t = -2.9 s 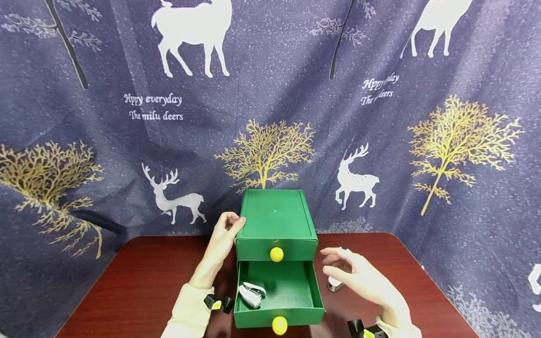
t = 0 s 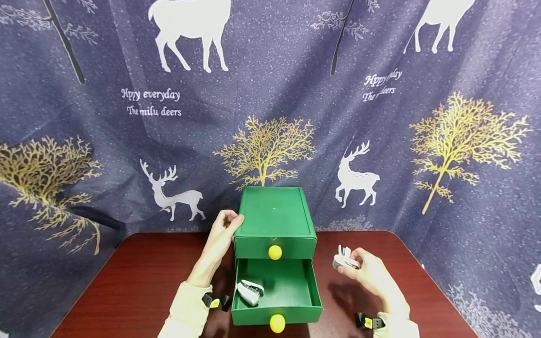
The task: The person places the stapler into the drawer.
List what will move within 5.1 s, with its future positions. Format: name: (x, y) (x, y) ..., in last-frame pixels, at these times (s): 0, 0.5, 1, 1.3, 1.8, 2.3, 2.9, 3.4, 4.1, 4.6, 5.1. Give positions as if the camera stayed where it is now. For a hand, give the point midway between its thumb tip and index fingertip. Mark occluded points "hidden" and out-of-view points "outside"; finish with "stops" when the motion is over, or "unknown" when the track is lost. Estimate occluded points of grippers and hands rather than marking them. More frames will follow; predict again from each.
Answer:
small white stapler: (346, 263) (340, 262) (323, 271) (310, 275) (286, 283) (279, 283) (273, 280) (271, 280) (275, 284) stops
right hand: (345, 268) (339, 267) (321, 276) (308, 282) (286, 289) (278, 288) (276, 288) (272, 287) (286, 267) (327, 242) (343, 239)

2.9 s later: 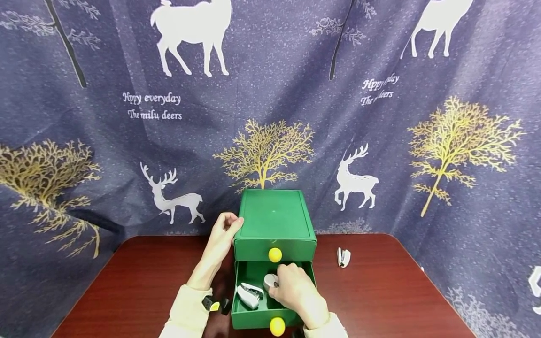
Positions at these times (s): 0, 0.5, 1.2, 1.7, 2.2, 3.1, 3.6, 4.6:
right hand: (276, 290) (272, 289) (286, 269) (327, 244) (343, 241) (341, 253) (344, 259) (347, 252)

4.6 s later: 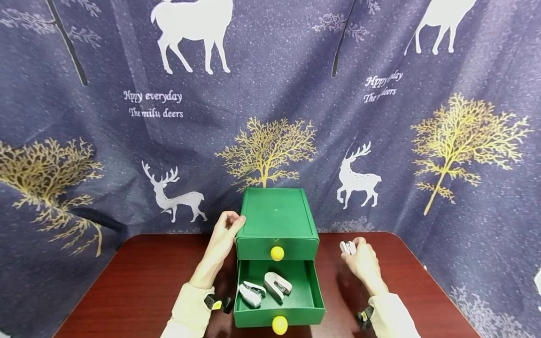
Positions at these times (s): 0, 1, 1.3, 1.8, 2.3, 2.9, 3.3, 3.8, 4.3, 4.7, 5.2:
small white stapler: (348, 249) (331, 261) (319, 269) (301, 276) (290, 278) (285, 283) stops
right hand: (350, 251) (328, 258) (316, 268) (299, 275) (293, 283) (295, 287) (294, 287) (286, 279) (277, 319) (274, 335) (275, 328)

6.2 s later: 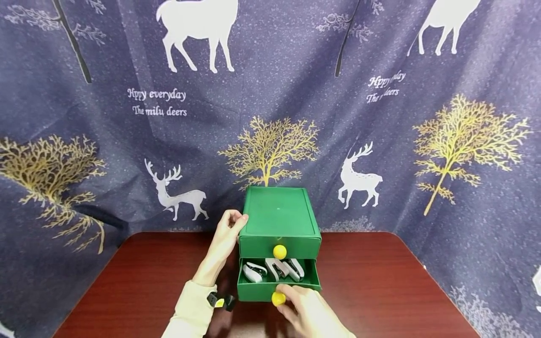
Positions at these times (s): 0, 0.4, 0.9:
right hand: (276, 304) (276, 293) (275, 283)

